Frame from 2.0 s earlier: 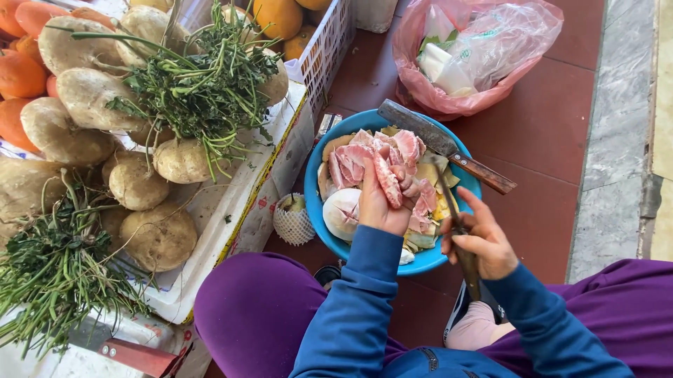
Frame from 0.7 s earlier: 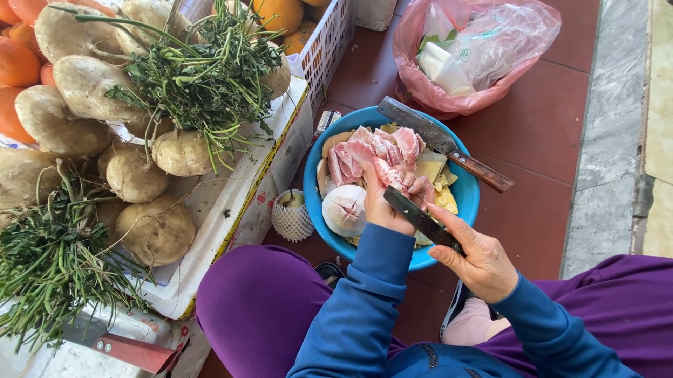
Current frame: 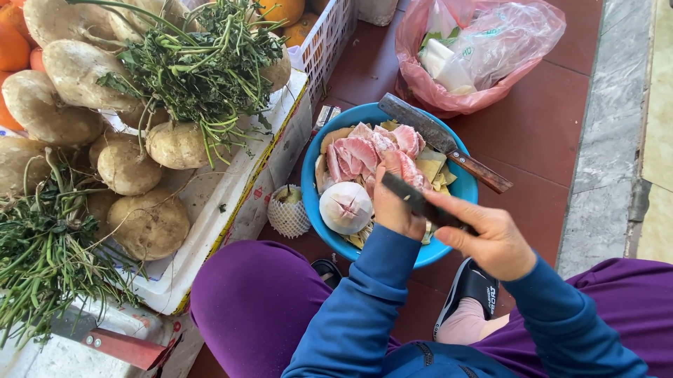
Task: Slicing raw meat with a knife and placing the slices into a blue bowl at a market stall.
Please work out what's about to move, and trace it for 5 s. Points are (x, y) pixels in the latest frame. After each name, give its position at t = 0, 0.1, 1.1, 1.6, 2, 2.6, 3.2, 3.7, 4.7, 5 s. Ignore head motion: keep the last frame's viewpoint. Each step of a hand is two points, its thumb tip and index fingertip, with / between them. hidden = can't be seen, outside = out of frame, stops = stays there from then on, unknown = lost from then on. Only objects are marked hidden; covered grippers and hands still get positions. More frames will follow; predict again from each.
small dark-bladed knife: (431, 210) (446, 197) (421, 213) (425, 205) (495, 204) (419, 218) (420, 206) (419, 214) (428, 226) (415, 229)
pink fleshy piece: (410, 174) (414, 189) (404, 176) (407, 169) (401, 178) (394, 170) (403, 175) (391, 170) (382, 168) (381, 165)
left hand: (391, 151)/(405, 160) (389, 151)/(403, 161) (378, 154)/(397, 155) (390, 152)/(403, 159) (381, 147)/(406, 168) (367, 151)/(385, 149) (365, 156)/(381, 149) (352, 154)/(365, 144) (355, 154)/(390, 176) (359, 153)/(391, 174)
right hand: (435, 229)/(431, 189) (447, 221)/(444, 180) (425, 238)/(426, 191) (427, 226)/(425, 187) (489, 185)/(468, 168) (420, 239)/(424, 189) (417, 224)/(416, 175) (416, 234)/(416, 180) (433, 237)/(420, 178) (419, 243)/(409, 189)

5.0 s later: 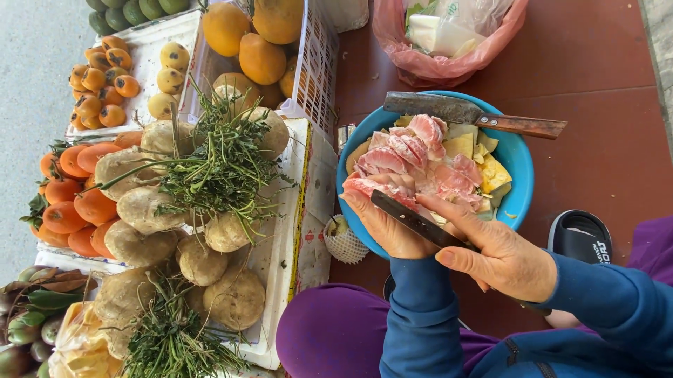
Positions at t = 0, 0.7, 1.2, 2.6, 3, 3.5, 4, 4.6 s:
small dark-bladed knife: (437, 235) (430, 223) (443, 206) (452, 239) (446, 222) (481, 158) (459, 236) (449, 244)
pink fleshy piece: (376, 191) (386, 187) (404, 197) (409, 191) (399, 184) (405, 194) (408, 189) (402, 198)
left hand: (352, 189)/(390, 195) (372, 181)/(405, 189) (374, 173)/(404, 178) (379, 164)/(408, 187) (379, 169)/(412, 193) (374, 175)/(395, 181) (373, 183)/(392, 177) (370, 194)/(382, 183)
right hand: (444, 250)/(420, 195) (428, 242)/(403, 187) (458, 222)/(420, 189) (472, 257)/(437, 177) (452, 243)/(423, 190) (480, 200)/(481, 136) (470, 253)/(445, 183) (451, 266)/(433, 193)

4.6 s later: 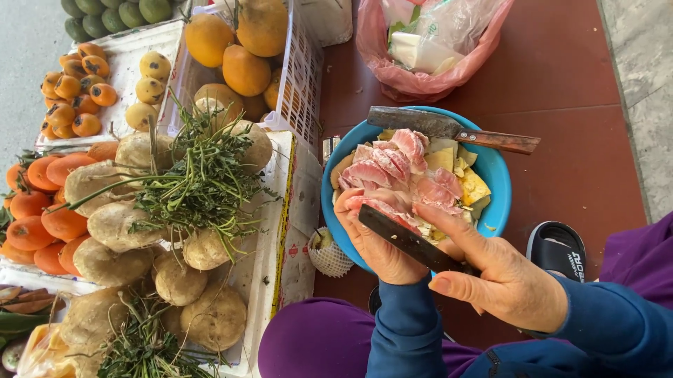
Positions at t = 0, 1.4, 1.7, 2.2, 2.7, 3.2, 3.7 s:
small dark-bladed knife: (433, 256) (471, 242) (509, 212) (510, 213) (439, 248) (441, 251) (439, 238)
pink fleshy piece: (387, 211) (410, 226) (406, 225) (388, 218) (389, 206) (398, 209) (399, 196)
left hand: (356, 207)/(367, 196) (387, 202)/(402, 195) (390, 191)/(406, 208) (366, 187)/(388, 187) (356, 199)/(390, 208) (363, 206)/(390, 208) (391, 206)/(410, 210)
right hand: (435, 277)/(417, 205) (479, 251)/(428, 220) (526, 223)/(463, 186) (501, 204)/(464, 165) (442, 267)/(419, 201) (439, 269)/(413, 204) (439, 265)/(417, 208)

